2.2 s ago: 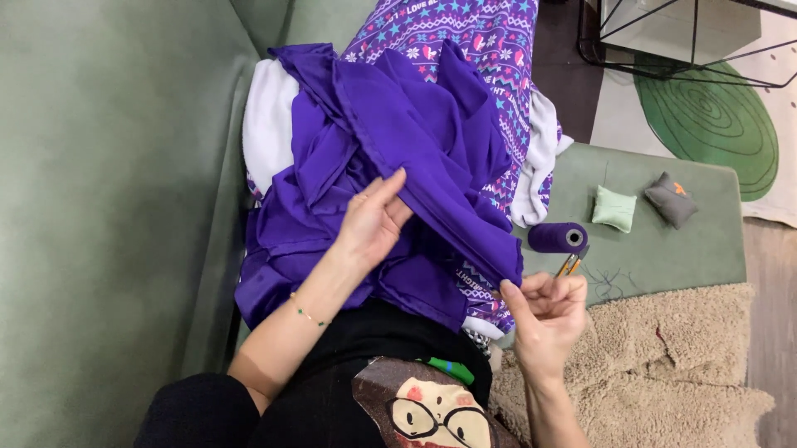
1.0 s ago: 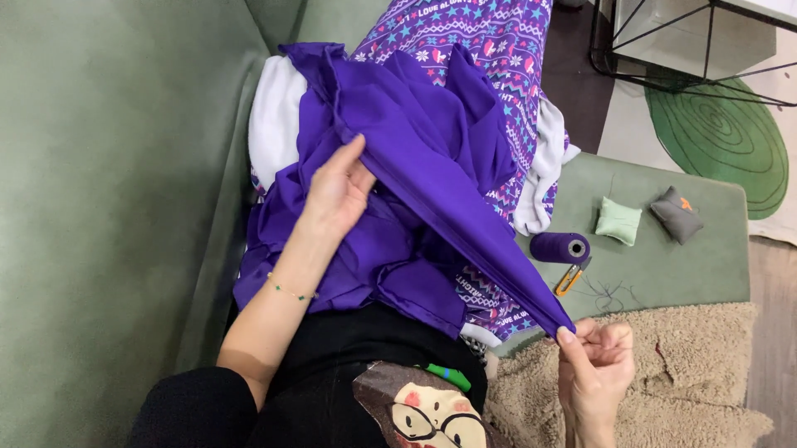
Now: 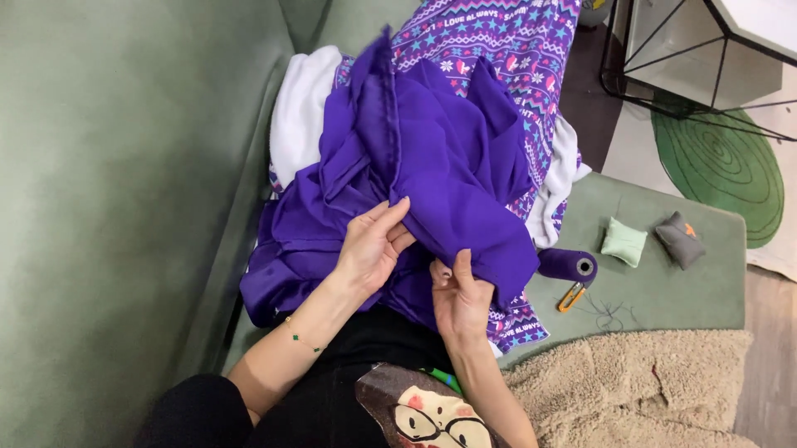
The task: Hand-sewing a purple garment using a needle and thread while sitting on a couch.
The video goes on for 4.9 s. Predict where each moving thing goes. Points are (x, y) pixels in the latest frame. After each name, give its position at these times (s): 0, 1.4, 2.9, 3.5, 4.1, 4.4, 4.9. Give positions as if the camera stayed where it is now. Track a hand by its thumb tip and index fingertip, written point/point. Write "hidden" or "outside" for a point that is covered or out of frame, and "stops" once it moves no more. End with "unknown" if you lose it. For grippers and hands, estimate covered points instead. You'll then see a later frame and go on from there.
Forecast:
purple garment: (398, 193) (414, 209) (424, 199) (400, 202) (409, 205) stops
left hand: (408, 201)/(415, 195) (314, 88)/(315, 82) outside (477, 276)/(478, 282) (448, 234)/(446, 231) (403, 199)/(407, 191) (350, 150)/(352, 140)
right hand: (463, 247)/(461, 252) (631, 362)/(612, 368) (588, 336)/(589, 309) (485, 279)/(496, 267) (484, 289)/(488, 295) (499, 295)/(512, 282) (530, 304)/(538, 300)

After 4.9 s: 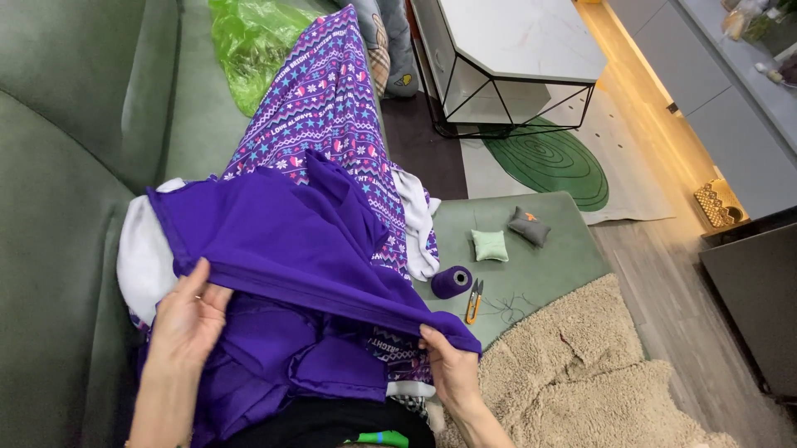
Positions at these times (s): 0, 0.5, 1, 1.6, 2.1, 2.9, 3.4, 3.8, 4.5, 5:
purple garment: (286, 286) (277, 283) (274, 287) (286, 289) (284, 296) (259, 294) (267, 310) (253, 301) (258, 292) (261, 283)
sewing needle with thread: hidden hidden hidden hidden hidden hidden (204, 289) (274, 244) (382, 305) (340, 350)
left hand: (207, 262)/(208, 253) (271, 290)/(280, 292) (220, 302)/(226, 298) (179, 307)/(191, 295) (191, 270)/(209, 253) (318, 293)/(306, 277) (323, 298)/(317, 283) (266, 312)/(226, 283) (289, 341)/(252, 281) (291, 336)/(268, 290)
right hand: (422, 329)/(427, 323) (325, 326)/(293, 328) (344, 307)/(337, 310) (404, 308)/(401, 314) (421, 310)/(407, 305) (247, 299)/(248, 294) (218, 290)/(212, 284) (276, 238)/(271, 235) (394, 305)/(394, 303) (350, 343)/(353, 345)

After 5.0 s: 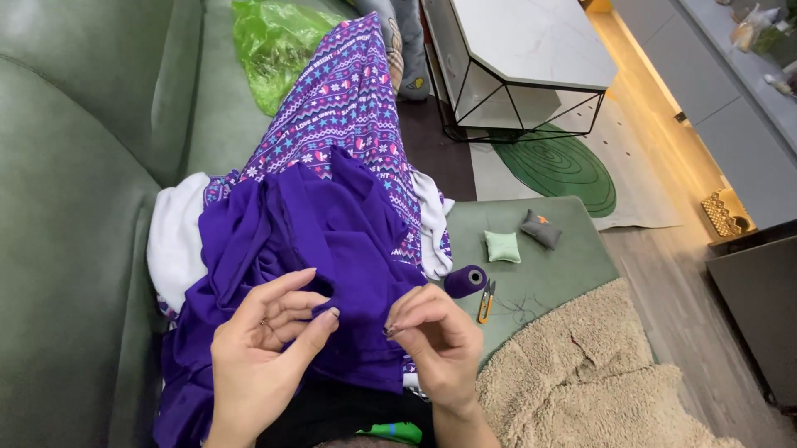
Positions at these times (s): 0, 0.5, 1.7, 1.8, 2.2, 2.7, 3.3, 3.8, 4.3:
purple garment: (305, 268) (285, 274) (273, 280) (273, 281) (274, 277) (279, 276) stops
sewing needle with thread: (385, 331) (366, 317) (359, 321) (361, 327) (353, 328) (341, 296) (414, 255) (362, 308) (356, 313)
left hand: (333, 319)/(311, 274) (345, 313)/(322, 259) (342, 321)/(317, 258) (343, 324)/(322, 257) (348, 327)/(325, 262) (345, 311)/(310, 256) (350, 311)/(321, 258) (355, 325)/(310, 258) (353, 325)/(303, 260)
right hand: (394, 325)/(397, 327) (372, 321)/(375, 310) (366, 317)/(367, 317) (362, 327)/(371, 326) (344, 333)/(377, 310) (342, 296)/(346, 296) (432, 249)/(441, 244) (375, 308)/(368, 302) (381, 313)/(362, 310)

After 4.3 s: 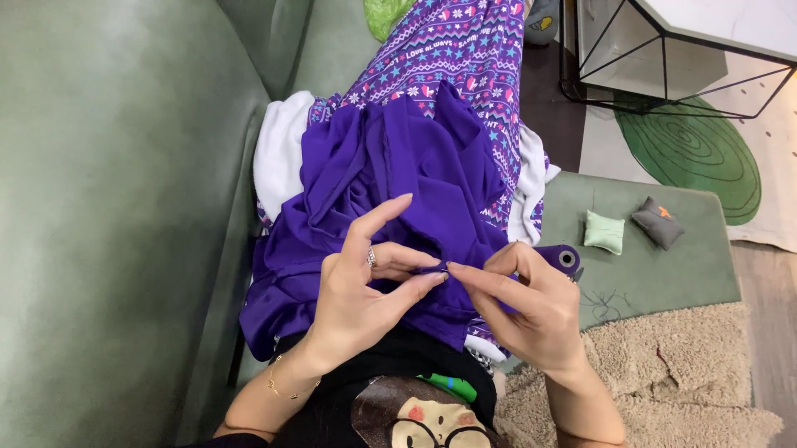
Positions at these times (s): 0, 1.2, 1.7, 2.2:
sewing needle with thread: (446, 268) (445, 294) (444, 298) (445, 306)
left hand: (441, 279)/(405, 198) (439, 297)/(414, 206) (438, 302)/(420, 209) (440, 306)/(429, 214)
right hand: (471, 274)/(454, 266) (460, 294)/(450, 289) (457, 296)/(448, 290) (464, 301)/(449, 302)

